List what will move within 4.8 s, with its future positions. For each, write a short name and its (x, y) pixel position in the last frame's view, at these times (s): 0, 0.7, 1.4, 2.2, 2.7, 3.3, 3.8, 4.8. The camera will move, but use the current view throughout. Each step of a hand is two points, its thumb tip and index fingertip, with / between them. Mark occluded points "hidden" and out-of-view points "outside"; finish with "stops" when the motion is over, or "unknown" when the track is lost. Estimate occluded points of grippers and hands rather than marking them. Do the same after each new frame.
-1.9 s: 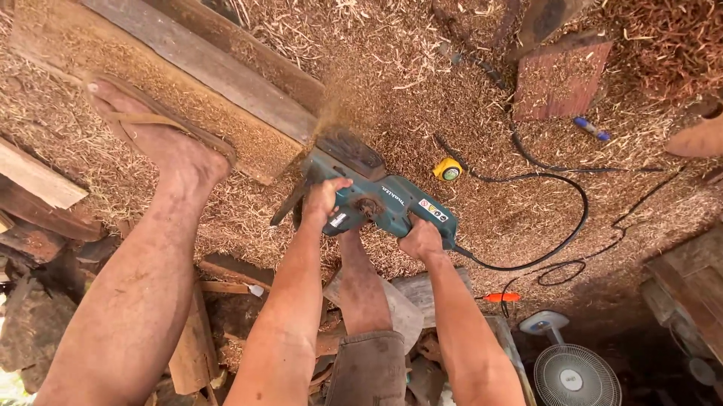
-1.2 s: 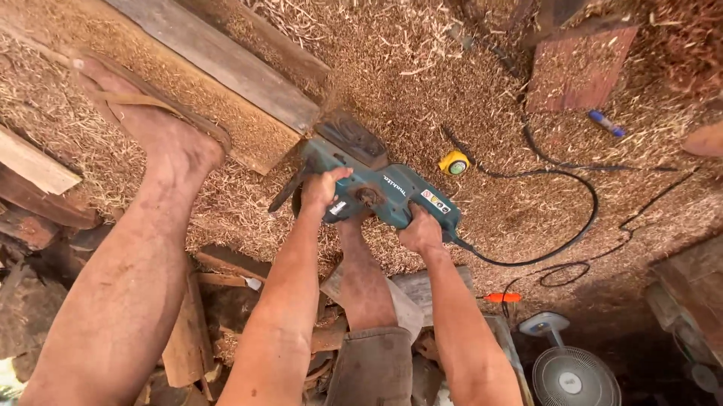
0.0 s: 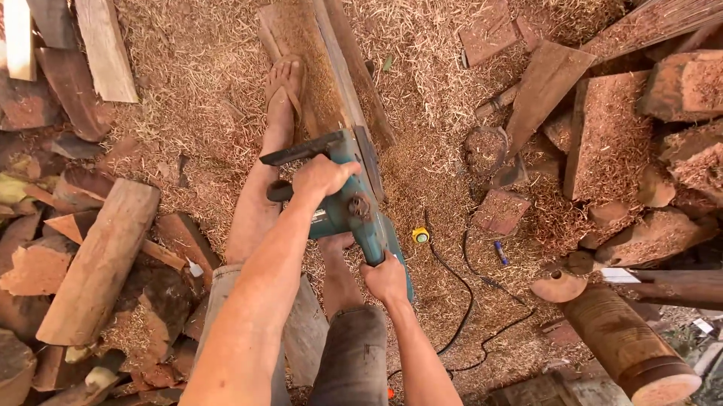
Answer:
teal electric chainsaw: (354, 201) (350, 195) (348, 194) (348, 197) (348, 196) (349, 195) (352, 199) (341, 242)
left hand: (365, 169)/(330, 171) (362, 160)/(328, 165) (354, 159)/(325, 164) (356, 161)/(325, 164) (355, 164)/(325, 164) (356, 160)/(326, 162) (360, 161)/(331, 166) (354, 237)/(324, 241)
right hand: (363, 269)/(374, 261) (362, 265)/(369, 257) (361, 262)/(367, 256) (359, 262)/(367, 259) (358, 263)/(365, 259) (359, 262)/(365, 259) (360, 264)/(368, 262) (379, 303)/(383, 275)

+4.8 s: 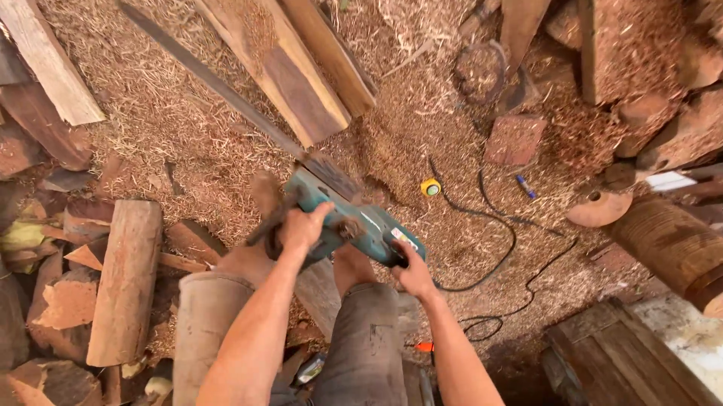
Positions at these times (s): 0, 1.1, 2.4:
teal electric chainsaw: (337, 214) (236, 177) (218, 166)
hewn log with dark heartwood: (277, 62) (256, 73) (223, 102)
left hand: (340, 205)/(315, 217) (186, 173)/(168, 182) (208, 188)/(187, 164)
right hand: (393, 267)/(393, 238) (315, 118)/(333, 79) (309, 124)/(314, 121)

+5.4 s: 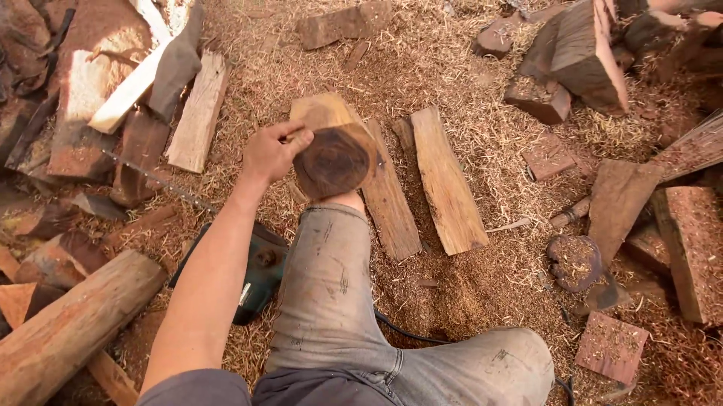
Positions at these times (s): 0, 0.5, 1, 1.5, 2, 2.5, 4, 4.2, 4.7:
hewn log with dark heartwood: (331, 141) (328, 146) (318, 144) (318, 144) (318, 144) (318, 144) (327, 110) (318, 118) (319, 125)
yellow tape measure: hidden hidden (530, 299) (406, 261) (391, 293) (374, 314) (386, 222) (438, 202) (408, 176)
left hand: (314, 129)/(306, 125) (318, 148)/(312, 131) (419, 290)/(424, 273) (406, 264)/(402, 255) (357, 221)/(346, 232) (338, 188)/(335, 180) (303, 63)/(305, 76) (307, 81)/(307, 87) (324, 102)/(333, 106)

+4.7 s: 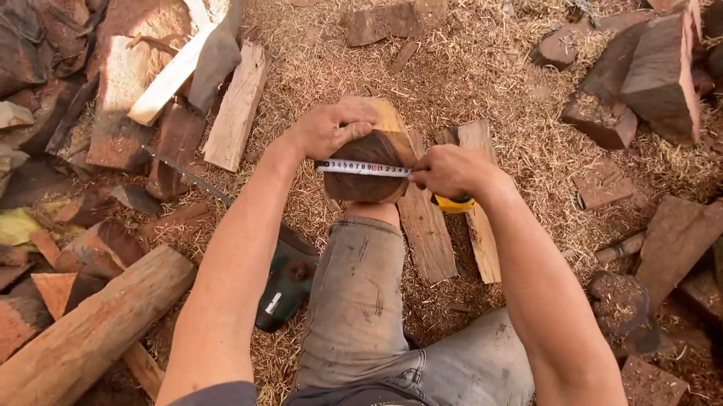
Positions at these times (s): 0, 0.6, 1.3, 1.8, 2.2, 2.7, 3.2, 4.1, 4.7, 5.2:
hewn log with dark heartwood: (367, 147) (373, 151) (380, 171) (396, 192) (388, 200) (382, 201) (434, 209) (442, 209) (451, 214) (489, 215)
pale wood slab offcut: (483, 220) (483, 220) (483, 220) (483, 220) (483, 220) (483, 220) (483, 220) (487, 199) (585, 217) (585, 217)
yellow tape measure: (454, 202) (454, 209) (474, 320) (554, 385) stops
left hand: (374, 122)/(382, 123) (364, 130)/(367, 125) (310, 151)/(305, 136) (363, 197)/(350, 175) (389, 237)/(371, 203) (344, 127)/(339, 127) (415, 134)/(400, 132) (424, 159)/(394, 139) (420, 157)/(406, 134) (363, 188)/(356, 168)
right hand: (416, 183)/(423, 194) (416, 190)/(423, 204) (464, 296)/(472, 268) (502, 296)/(504, 288) (447, 259)/(422, 256) (441, 272)/(414, 264) (487, 291)/(472, 287) (507, 263)/(518, 253) (609, 245)/(637, 243) (545, 305)/(546, 292)

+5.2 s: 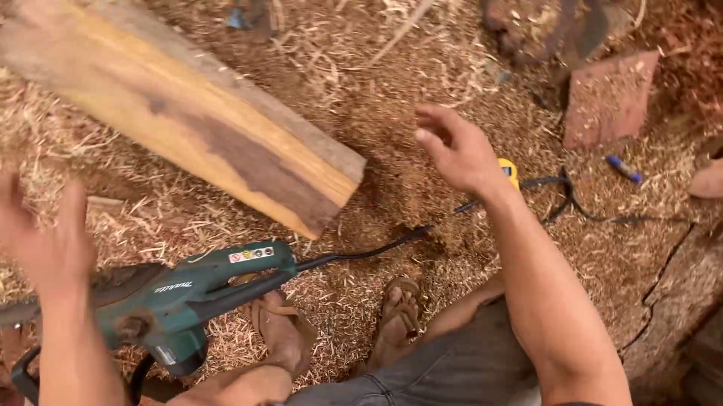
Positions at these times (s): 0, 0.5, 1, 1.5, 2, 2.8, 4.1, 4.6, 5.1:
teal electric chainsaw: (152, 310) (194, 322) (233, 334) (424, 288) (439, 250) (446, 250) (446, 255) (441, 250) (440, 247)
right hand: (417, 134)/(414, 107) (395, 114)/(398, 89) outside/(455, 332) (497, 385)/(505, 310) (505, 325)/(512, 287) (504, 317)/(513, 293) (509, 317)/(508, 295) (503, 315)/(501, 295) (507, 312)/(501, 292)

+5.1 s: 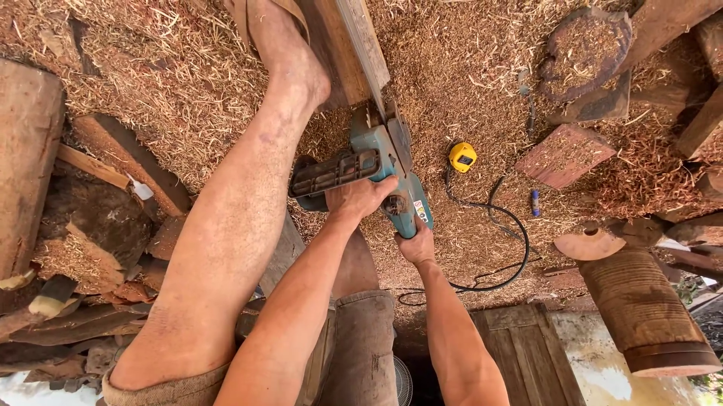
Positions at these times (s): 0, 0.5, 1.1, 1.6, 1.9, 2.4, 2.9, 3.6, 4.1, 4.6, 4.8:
teal electric chainsaw: (386, 171) (389, 168) (388, 169) (389, 172) (392, 173) (396, 171) (401, 171) (375, 179) (372, 178) (369, 173) (367, 171)
left hand: (395, 178)/(375, 165) (403, 184)/(381, 172) (397, 181)/(380, 177) (401, 167)/(382, 183) (400, 164)/(377, 182) (402, 170)/(376, 177) (404, 171)/(380, 183) (380, 168)/(351, 188) (383, 164)/(349, 183) (380, 174)/(347, 164) (375, 192)/(344, 186)
right hand: (395, 236)/(400, 223) (400, 234)/(405, 220) (398, 240)/(404, 224) (400, 247)/(407, 225) (399, 248)/(411, 224) (404, 249)/(418, 227) (410, 250)/(420, 229) (380, 254)/(396, 232) (372, 242)/(387, 220) (369, 236)/(383, 214) (369, 233)/(385, 213)

